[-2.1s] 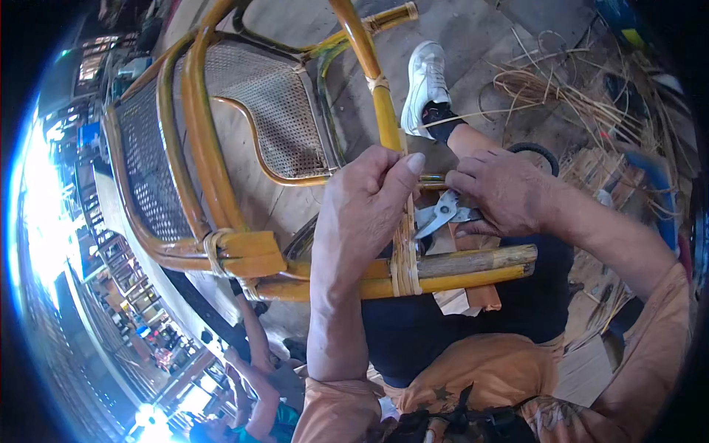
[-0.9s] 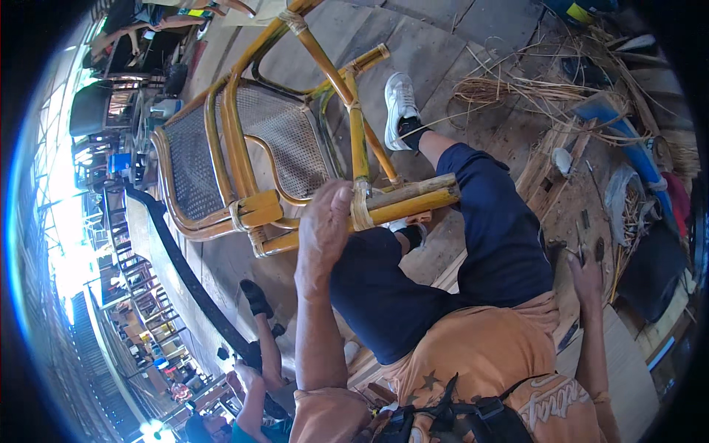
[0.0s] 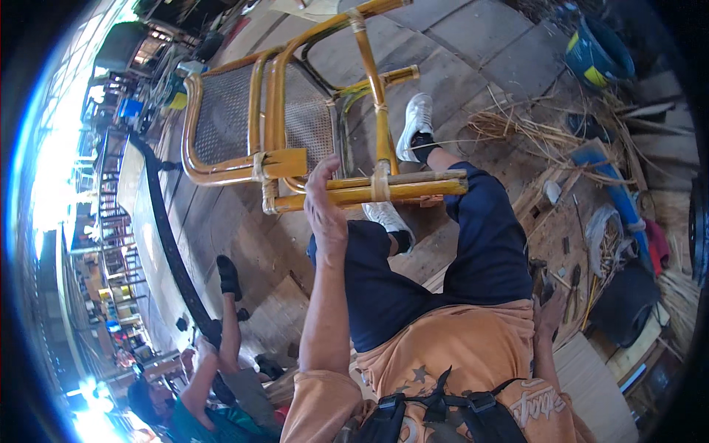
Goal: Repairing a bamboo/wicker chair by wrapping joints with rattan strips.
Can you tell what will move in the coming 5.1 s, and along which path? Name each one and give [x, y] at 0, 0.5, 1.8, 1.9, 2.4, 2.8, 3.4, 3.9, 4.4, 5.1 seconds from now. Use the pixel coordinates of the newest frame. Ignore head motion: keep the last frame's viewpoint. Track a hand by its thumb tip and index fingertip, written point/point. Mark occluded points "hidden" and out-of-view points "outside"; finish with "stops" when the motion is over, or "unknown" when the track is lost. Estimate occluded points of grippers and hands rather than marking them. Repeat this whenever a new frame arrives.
yellow bamboo wicker chair: [310, 127] [297, 136] [316, 122] [316, 119] [325, 113] [314, 109] [257, 116] [277, 130] [284, 132] [301, 123]
left hand: [315, 184]/[335, 164] [397, 215]/[388, 208] [341, 203]/[355, 195] [344, 202]/[359, 197] [375, 168]/[362, 169] [348, 176]/[341, 182] [187, 261]/[221, 227] [307, 246]/[323, 228] [310, 245]/[325, 227] [335, 229]/[350, 220]
right hand: [538, 298]/[561, 284] [549, 273]/[562, 264] [515, 207]/[508, 206] [517, 211]/[510, 210] [435, 193]/[434, 198] [381, 169]/[382, 168] [333, 119]/[337, 110] [355, 107]/[358, 88] [351, 81]/[342, 60] [520, 237]/[516, 235]

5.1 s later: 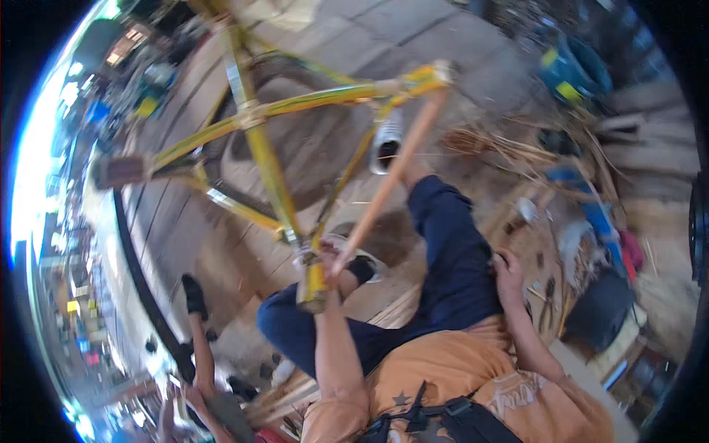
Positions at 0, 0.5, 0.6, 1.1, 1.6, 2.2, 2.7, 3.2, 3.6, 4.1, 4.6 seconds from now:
left hand: [301, 251]/[316, 242] [298, 244]/[307, 233] [297, 245]/[307, 232] [359, 265]/[378, 266] [354, 273]/[370, 273] [362, 274]/[374, 274] [368, 273]/[377, 273] [372, 274]/[380, 274] [370, 275]/[377, 276] [372, 271]/[379, 272] [381, 265]/[385, 266]
right hand: [495, 258]/[491, 256] [497, 270]/[495, 267] [501, 267]/[499, 265] [521, 235]/[517, 233] [552, 247]/[555, 243] [557, 249]/[557, 245] [533, 176]/[532, 171] [526, 163]/[527, 165] [516, 171]/[517, 172] [526, 162]/[527, 165] [496, 169]/[504, 167]

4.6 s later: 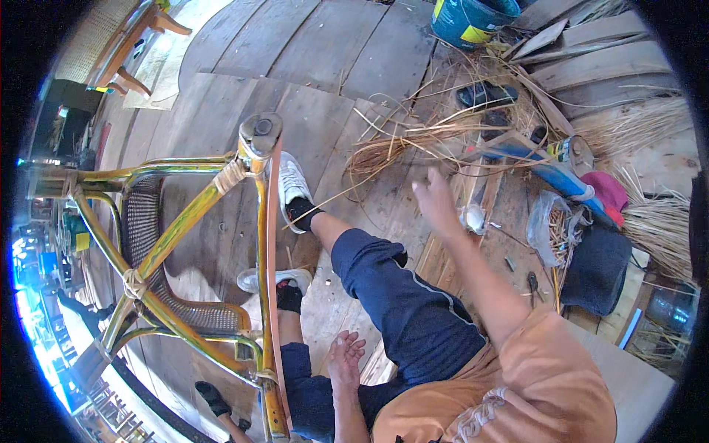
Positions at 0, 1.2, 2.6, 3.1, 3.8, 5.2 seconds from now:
bundle of rattan strips: [410, 142] [454, 156] [399, 128] [391, 136] [517, 339] [517, 339]
single long rattan strip: hidden hidden [149, 2] hidden [442, 309] [289, 265]
left hand: [341, 339]/[346, 333] [390, 264]/[384, 249] unknown
right hand: [419, 181]/[429, 171] [428, 194]/[422, 196] [399, 252]/[393, 249] [358, 162]/[358, 151] [459, 271]/[464, 282] [400, 100]/[403, 94]

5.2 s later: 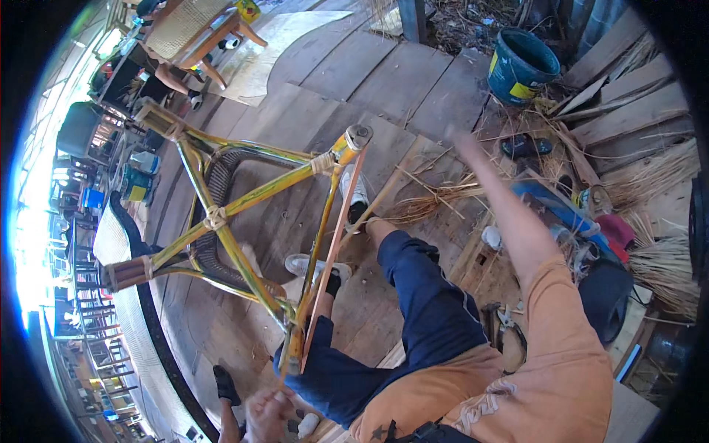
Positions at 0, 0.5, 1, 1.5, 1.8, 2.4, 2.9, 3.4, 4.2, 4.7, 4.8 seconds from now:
bundle of rattan strips: [449, 196] [441, 163] [462, 140] stops
single long rattan strip: [349, 233] [336, 275] [375, 288] [382, 297] [377, 310] [373, 311] [366, 315] [388, 316] [361, 318] [299, 324] [301, 323]
left hand: [277, 397]/[283, 392] [325, 365]/[327, 354] [373, 307]/[379, 300] [366, 363]/[374, 359] [363, 369]/[372, 365] [351, 385]/[358, 387] [346, 391]/[352, 392] [370, 374]/[373, 367] [337, 385]/[340, 379] [281, 322]/[285, 316] [286, 316]/[291, 311]
right hand: [449, 139]/[453, 135] [456, 155]/[456, 157] [409, 251]/[404, 253] [381, 277]/[377, 276] [379, 277]/[376, 269] [389, 243]/[384, 237] [382, 242]/[374, 237] [443, 233]/[444, 236] [380, 326]/[390, 321] [308, 321]/[319, 318] [310, 320]/[321, 317]

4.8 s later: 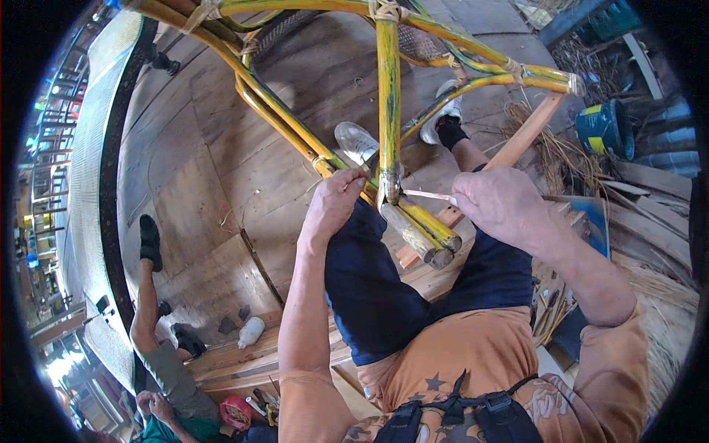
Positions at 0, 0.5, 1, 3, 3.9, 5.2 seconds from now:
yellow bamboo wicker chair: [363, 61] [363, 61] [363, 61] [366, 74] [376, 74] [384, 89]
single long rattan strip: [432, 196] [422, 200] [401, 191] [377, 187] [463, 201] [459, 202]
left hand: [359, 181]/[361, 178] [371, 187]/[377, 180] [375, 188]/[381, 186] [372, 178]/[379, 185] [379, 187]/[385, 182] [384, 189]/[390, 187]
right hand: [459, 199]/[472, 202] [446, 213]/[458, 214] [416, 201]/[421, 198] [381, 176]/[385, 173] [445, 167]/[436, 151] [453, 155]/[443, 143]

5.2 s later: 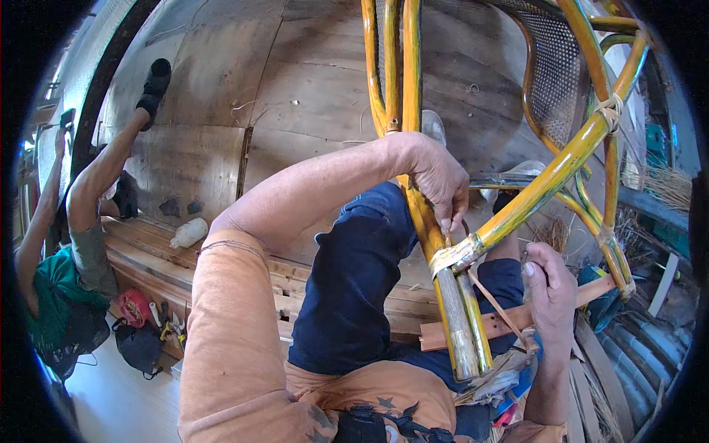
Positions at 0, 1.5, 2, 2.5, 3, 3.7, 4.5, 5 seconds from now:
yellow bamboo wicker chair: [515, 138] [522, 132] [523, 127] [529, 124] [538, 128] [535, 127] [530, 140] [524, 139]
single long rattan strip: [495, 305] [458, 269] [465, 268] [472, 280] [475, 296] [454, 298] [431, 221] [553, 229]
left hand: [444, 232]/[447, 231] [448, 267]/[452, 240] [451, 268]/[450, 239] [452, 266]/[452, 236] [449, 255]/[452, 223] [448, 250]/[447, 224] [445, 244]/[449, 241] [448, 225]/[449, 221]
right hand: [528, 268]/[530, 250] [471, 273]/[475, 272] [477, 268]/[483, 268] [487, 286]/[493, 283] [494, 340]/[497, 341] [467, 371]/[479, 365] [413, 196]/[417, 206] [648, 274]/[654, 268]

